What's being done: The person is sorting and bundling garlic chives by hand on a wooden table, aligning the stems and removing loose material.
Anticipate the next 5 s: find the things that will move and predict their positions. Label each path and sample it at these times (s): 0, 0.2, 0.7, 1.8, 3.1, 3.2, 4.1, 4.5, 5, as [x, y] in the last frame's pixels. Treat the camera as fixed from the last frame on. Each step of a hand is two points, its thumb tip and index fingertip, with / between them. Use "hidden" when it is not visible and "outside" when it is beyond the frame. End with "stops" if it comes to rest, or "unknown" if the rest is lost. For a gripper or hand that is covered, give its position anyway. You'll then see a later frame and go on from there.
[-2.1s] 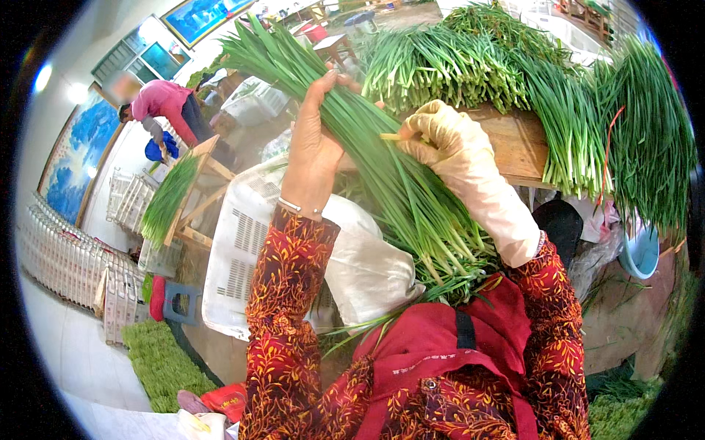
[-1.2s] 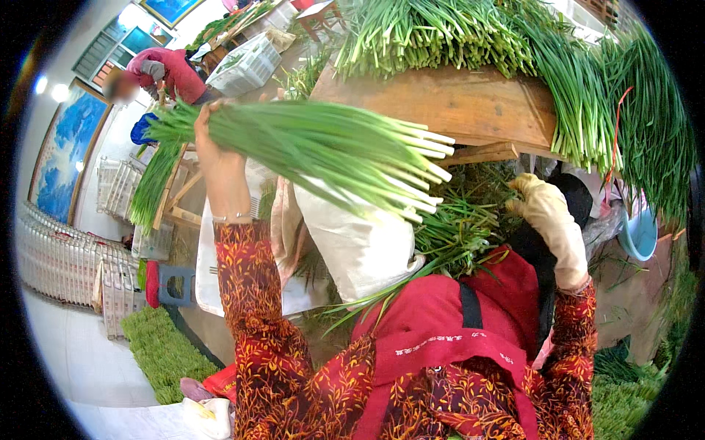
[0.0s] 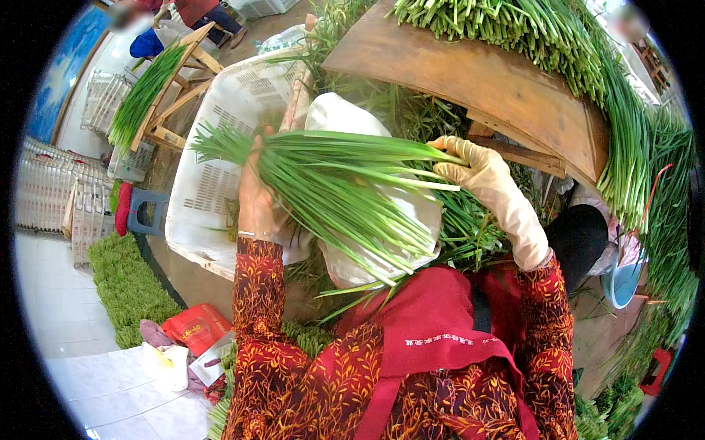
bunch of garlic chives: [328, 181] [321, 178] [320, 173] [310, 173] [327, 174] [329, 175] [321, 169] stops
left hand: [256, 137]/[268, 126] [249, 136]/[262, 123] [250, 136]/[261, 126] [246, 144]/[250, 133] [254, 153]/[263, 142] [249, 161]/[260, 151] [241, 149]/[248, 128] [242, 150]/[245, 128] [238, 146]/[243, 125]
right hand: [437, 164]/[435, 149] [446, 151]/[444, 149] [480, 144]/[464, 167] [393, 167]/[394, 155] [530, 96]/[512, 110] [548, 157]/[537, 166] [442, 189]/[446, 188] [451, 162]/[447, 158] [405, 155]/[410, 154]

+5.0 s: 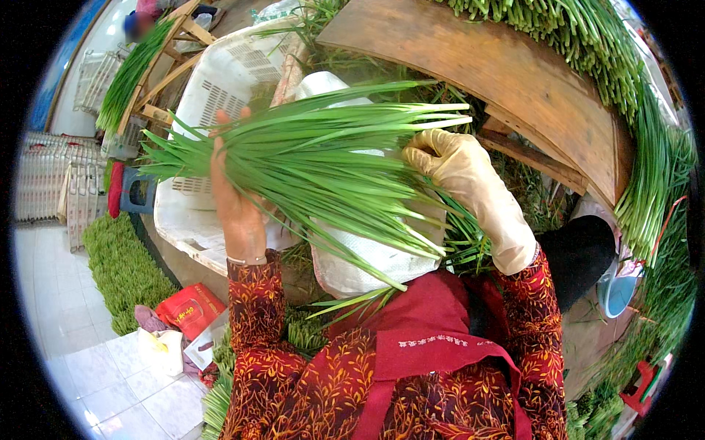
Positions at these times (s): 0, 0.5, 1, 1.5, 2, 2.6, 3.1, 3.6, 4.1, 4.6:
left hand: [218, 138]/[225, 112] [215, 151]/[218, 125] [221, 151]/[226, 121] [222, 131]/[231, 107] [236, 157]/[240, 131] [230, 158]/[226, 135] [225, 161]/[220, 138] [226, 167]/[219, 144] [220, 169]/[217, 145] [220, 163]/[218, 140]
right hand: [409, 153]/[415, 149] [522, 184]/[526, 196] [412, 172]/[411, 158] [428, 175]/[432, 174] [482, 187]/[478, 175] [439, 156]/[426, 154] [453, 149]/[440, 149] [501, 184]/[498, 181] [419, 165]/[409, 164] [418, 160]/[405, 160]

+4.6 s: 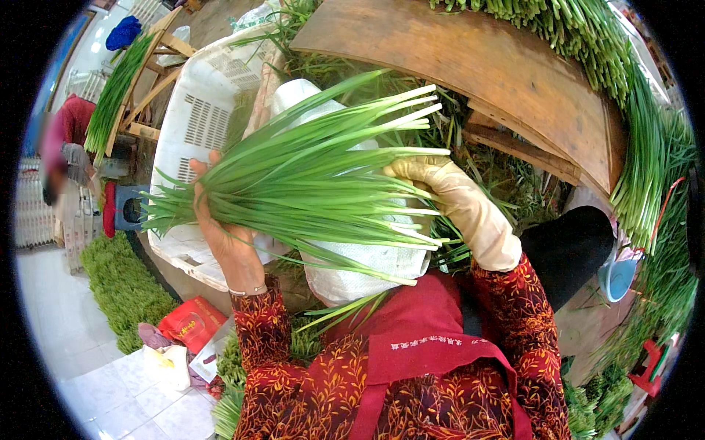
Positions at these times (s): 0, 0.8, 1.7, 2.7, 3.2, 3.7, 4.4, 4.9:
bunch of garlic chives: [295, 181] [291, 177] [290, 154] [265, 144] [284, 140] [281, 130] [278, 142] [281, 138]
left hand: [201, 183]/[198, 159] [200, 172]/[198, 148] [194, 123]/[202, 100] [167, 134]/[174, 108] [199, 106]/[205, 92] [199, 98]/[206, 87] [197, 103]/[207, 95] [192, 104]/[198, 97]
right hand: [399, 162]/[386, 164] [423, 194]/[421, 177] [398, 173]/[395, 176] [385, 179]/[387, 159] [432, 168]/[431, 178] [362, 206]/[350, 196] [472, 169]/[464, 184] [395, 194]/[389, 188]

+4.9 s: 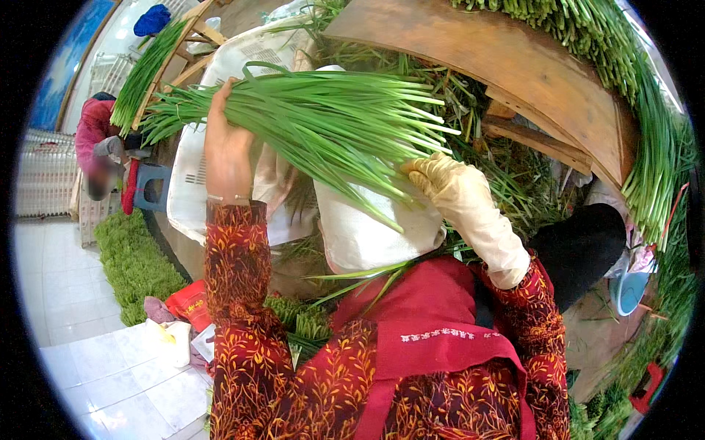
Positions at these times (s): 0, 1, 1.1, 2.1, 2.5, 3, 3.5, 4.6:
bunch of garlic chives: [308, 121] [310, 130] [311, 128] [318, 121] [301, 2] outside outside outside
left hand: [227, 81]/[233, 76] [213, 105]/[223, 94] [214, 105]/[223, 95] [220, 101]/[231, 81] unknown
right hand: [414, 178]/[409, 172] [410, 160]/[413, 153] [409, 159]/[413, 150] [449, 161]/[446, 160] [483, 115]/[459, 99] [514, 98]/[499, 55] [504, 121]/[472, 90] [527, 88]/[506, 75]

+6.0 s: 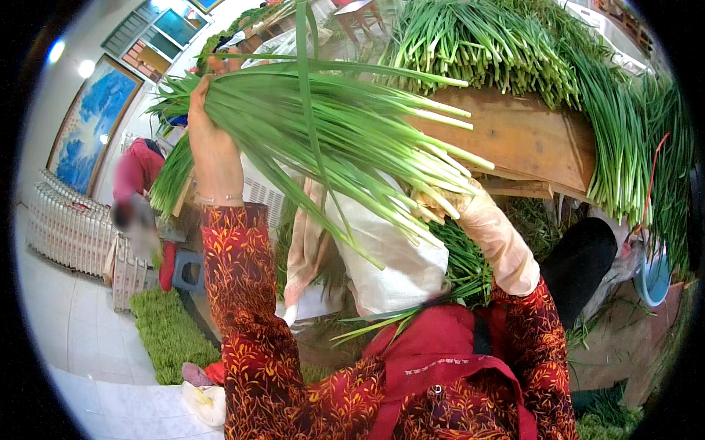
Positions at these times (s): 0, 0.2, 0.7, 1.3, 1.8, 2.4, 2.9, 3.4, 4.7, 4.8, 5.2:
bunch of garlic chives: [314, 126] [320, 129] [269, 106] [322, 106] [378, 104] [306, 98] [266, 112] [282, 116] [313, 134] [299, 140] [354, 132]
left hand: [212, 75]/[213, 64] [215, 78]/[219, 66] [176, 86]/[180, 77] [200, 76]/[216, 68] [266, 18]/[273, 26] [188, 64]/[200, 66] [158, 100]/[171, 91] [155, 91]/[169, 86] [185, 94]/[197, 85] [170, 101]/[182, 94] [246, 15]/[250, 30]
right hand: [429, 185]/[416, 182] [451, 218]/[436, 211] [439, 235]/[434, 223] [421, 221]/[414, 233] [547, 203]/[541, 174] [436, 281]/[443, 215] [443, 273]/[442, 274] [431, 187]/[420, 160] [418, 236]/[410, 226] [453, 251]/[451, 241] [500, 227]/[475, 132]

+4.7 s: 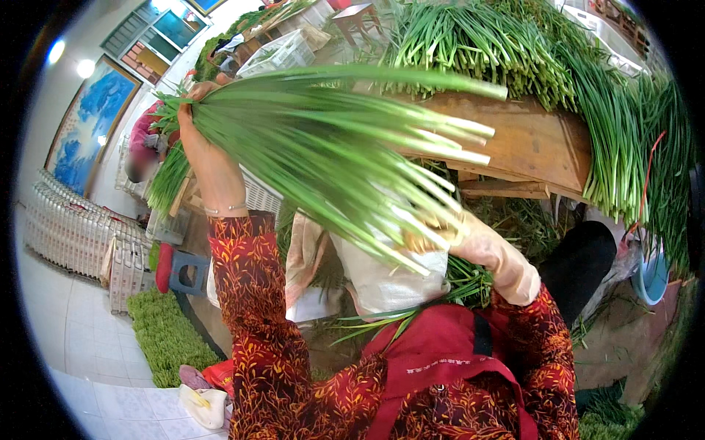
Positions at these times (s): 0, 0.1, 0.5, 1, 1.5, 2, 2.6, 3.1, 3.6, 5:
bunch of garlic chives: [314, 137] [300, 143] [356, 136] [489, 149] [491, 172] [485, 168] [484, 173] [486, 181] [484, 185] [488, 193]
left hand: [188, 96]/[199, 87] [173, 102]/[185, 94] [254, 18]/[257, 33] [486, 48]/[485, 58] [508, 98]/[507, 70] [448, 126]/[414, 101] [472, 239]/[483, 226] [479, 242]/[482, 230] [466, 241]/[486, 243] [462, 240]/[497, 244]
right hand: [417, 238]/[408, 228] [450, 253]/[448, 244] [498, 226]/[472, 136] [522, 249]/[481, 235] [515, 229]/[450, 224] [508, 226]/[457, 221] [511, 249]/[494, 244] [490, 252]/[493, 242] [498, 247]/[493, 242] [512, 211]/[519, 207]

